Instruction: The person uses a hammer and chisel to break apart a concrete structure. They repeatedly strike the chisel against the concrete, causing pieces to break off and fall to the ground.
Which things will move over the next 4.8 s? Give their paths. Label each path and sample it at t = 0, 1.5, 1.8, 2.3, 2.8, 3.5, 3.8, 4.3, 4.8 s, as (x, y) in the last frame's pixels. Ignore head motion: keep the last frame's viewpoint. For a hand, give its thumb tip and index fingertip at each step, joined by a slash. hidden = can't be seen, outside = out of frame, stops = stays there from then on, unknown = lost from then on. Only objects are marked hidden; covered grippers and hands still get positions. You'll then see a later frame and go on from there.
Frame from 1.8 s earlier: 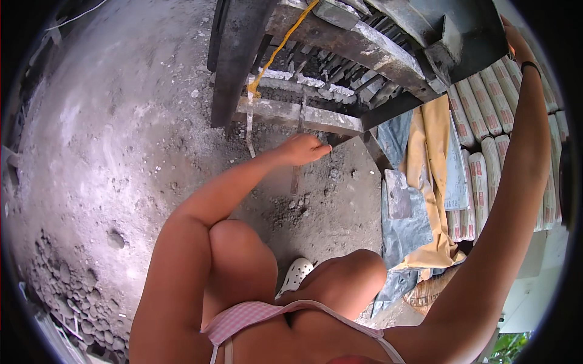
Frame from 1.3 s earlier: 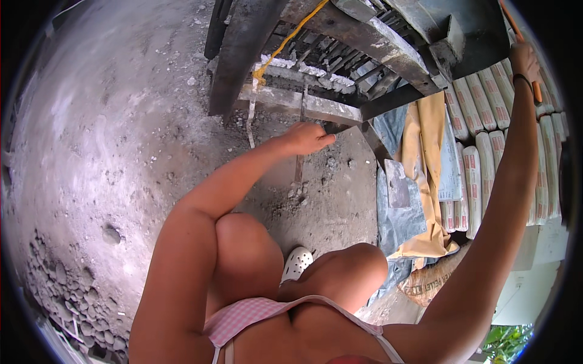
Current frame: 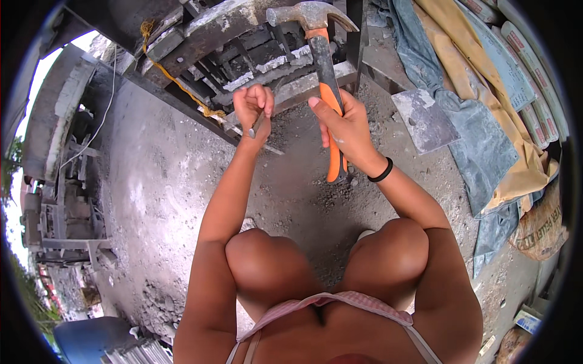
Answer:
claw hammer with orange and black handle: (328, 82) (357, 102) (333, 114) (334, 122) (323, 140) (340, 100) (338, 83) (357, 111) (317, 91)
rusty metal chisel: (262, 113) (304, 98) (296, 96) (281, 87) (271, 65) (277, 51) (282, 49) (275, 48) (272, 50)
left hand: (242, 86)/(259, 106) (315, 82)/(304, 90) (300, 71)/(295, 83) (282, 70)/(283, 81) (267, 50)/(270, 62) (277, 40)/(270, 48) (278, 39)/(275, 41) (274, 36)/(271, 45) (264, 38)/(270, 51)
right hand: (312, 102)/(320, 110) (339, 120)/(339, 123) (319, 134)/(322, 136) (324, 137)/(326, 134) (319, 158)/(317, 147) (333, 147)/(352, 104) (332, 126)/(349, 91) (328, 132)/(343, 100) (323, 122)/(323, 95)

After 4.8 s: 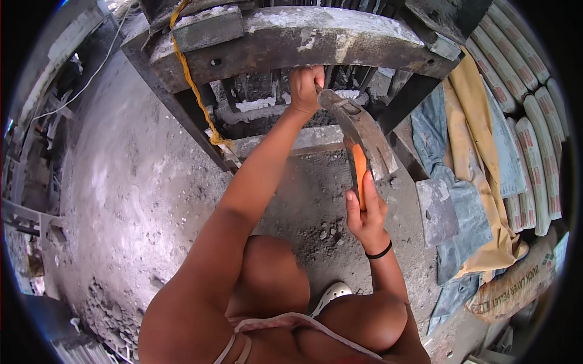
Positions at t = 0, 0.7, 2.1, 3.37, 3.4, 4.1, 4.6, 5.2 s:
claw hammer with orange and black handle: (358, 160) (366, 176) (377, 198) (403, 212) (392, 196) (369, 150) (397, 190) (375, 192)
rusty metal chisel: (317, 86) (315, 86) (327, 96) (336, 87) (337, 86) (335, 82) (332, 97) (318, 110)
left hand: (317, 69)/(312, 84) (319, 74)/(311, 80) (331, 83)/(325, 87) (333, 70)/(330, 72) (333, 71)/(331, 71) (335, 71)/(329, 81) (339, 85)/(328, 94) (328, 99)/(317, 102)
right hand: (349, 194)/(366, 171) (352, 202)/(369, 185) (368, 225)/(386, 189) (368, 205)/(389, 171) (364, 201)/(384, 169) (359, 182)/(376, 154) (381, 219)/(402, 186) (365, 228)/(385, 194)

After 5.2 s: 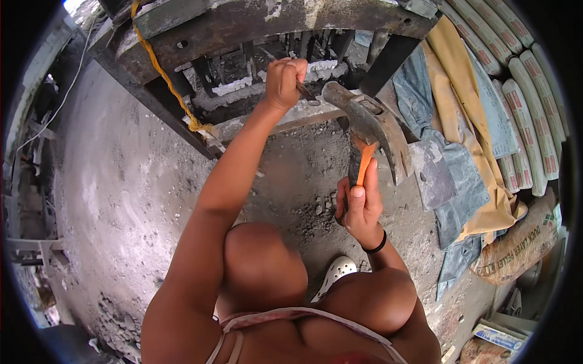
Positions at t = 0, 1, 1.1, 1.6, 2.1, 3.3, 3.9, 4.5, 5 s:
claw hammer with orange and black handle: (363, 157) (338, 158) (336, 157) (328, 146) (352, 158) (344, 157) (345, 164) (343, 192) (344, 161)
rusty metal chisel: (294, 82) (286, 71) (291, 73) (285, 67) (290, 69) (288, 67) (287, 85) (278, 80) (277, 76)
left hand: (303, 69)/(293, 74) (291, 60)/(286, 72) (296, 63)/(291, 73) (279, 53)/(279, 68) (288, 56)/(285, 69) (297, 56)/(287, 72) (294, 69)/(286, 79) (280, 64)/(273, 77) (280, 56)/(272, 71)
right hand: (358, 195)/(375, 158) (342, 192)/(346, 166) (340, 193)/(344, 166) (332, 178)/(342, 154) (339, 187)/(349, 161) (344, 190)/(340, 174) (350, 190)/(343, 184) (340, 202)/(349, 180) (342, 190)/(348, 165)

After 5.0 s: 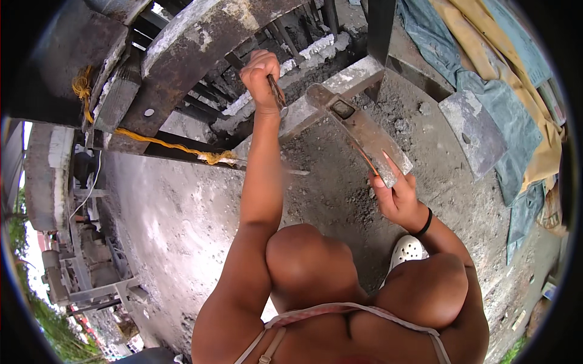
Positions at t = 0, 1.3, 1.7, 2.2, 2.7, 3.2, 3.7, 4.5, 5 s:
claw hammer with orange and black handle: (369, 147) (352, 192) (354, 185) (362, 209) (338, 161) (358, 188) (456, 177) (441, 147) (438, 139)
rusty metal chisel: (271, 80) (272, 87) (273, 87) (274, 82) (268, 81) (288, 84) (348, 136) (344, 27) (343, 28)
left hand: (261, 61)/(265, 76) (276, 75)/(265, 85) (270, 72)/(270, 86) (271, 69)/(269, 82) (255, 64)/(260, 82) (291, 69)/(283, 79) (352, 105)/(336, 117) (343, 14)/(336, 29) (344, 15)/(340, 22)
right hand: (376, 179)/(374, 151) (369, 200)/(368, 182) (372, 199)/(370, 179) (369, 196)/(365, 181) (362, 187)/(355, 165) (373, 200)/(373, 181) (431, 205)/(425, 176) (436, 181)/(442, 141) (431, 174)/(431, 139)

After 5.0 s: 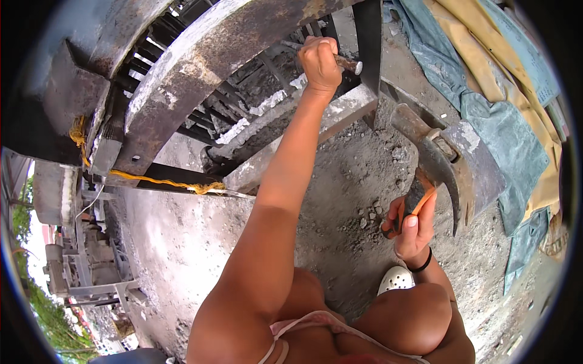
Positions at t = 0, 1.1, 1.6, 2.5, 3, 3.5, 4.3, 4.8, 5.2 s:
claw hammer with orange and black handle: (424, 182) (437, 201) (381, 122) (382, 144) (452, 220) (434, 201) (395, 164) (401, 180) (391, 183)
rusty metal chisel: (333, 59) (325, 59) (316, 58) (314, 57) (313, 60) (314, 58) (307, 73) (339, 82) (336, 77)
left hand: (334, 45)/(330, 52) (323, 42)/(319, 47) (315, 42)/(309, 48) (312, 38)/(306, 48) (321, 42)/(313, 47) (312, 39)/(305, 52) (308, 57)/(301, 62) (347, 67)/(336, 74) (341, 60)/(332, 68)
right hand: (412, 220)/(417, 181) (393, 201)/(415, 161) (384, 171)/(401, 132) (373, 170)/(386, 134) (402, 235)/(430, 187) (387, 197)/(397, 165) (387, 199)/(400, 168) (398, 214)/(410, 184) (390, 219)/(401, 187)

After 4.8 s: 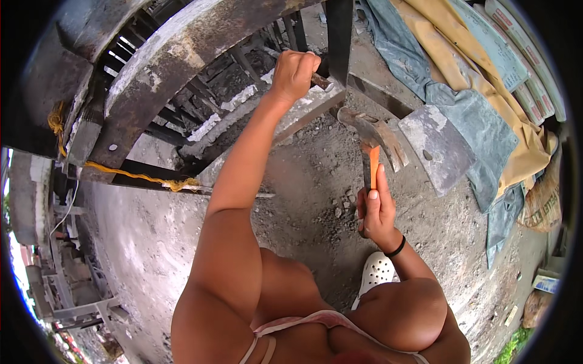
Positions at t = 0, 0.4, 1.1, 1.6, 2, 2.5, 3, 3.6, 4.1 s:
claw hammer with orange and black handle: (372, 162) (362, 165) (362, 133) (377, 132) (402, 165) (383, 163) (389, 173) (408, 167) (345, 104)
rusty metal chisel: (306, 74) (303, 69) (301, 60) (284, 57) (311, 63) (293, 60) (289, 55) (288, 51) (281, 52)
left hand: (313, 58)/(303, 66) (308, 52)/(299, 60) (306, 45)/(294, 53) (287, 46)/(280, 55) (312, 45)/(301, 55) (295, 45)/(283, 51) (290, 36)/(280, 41) (282, 38)/(279, 37) (276, 36)/(269, 42)
right hand: (372, 195)/(380, 165) (365, 200)/(373, 168) (363, 179)/(375, 147) (369, 172)/(388, 137) (385, 201)/(405, 163) (372, 201)/(387, 158) (374, 209)/(375, 184) (362, 178)/(380, 130) (354, 149)/(363, 114)

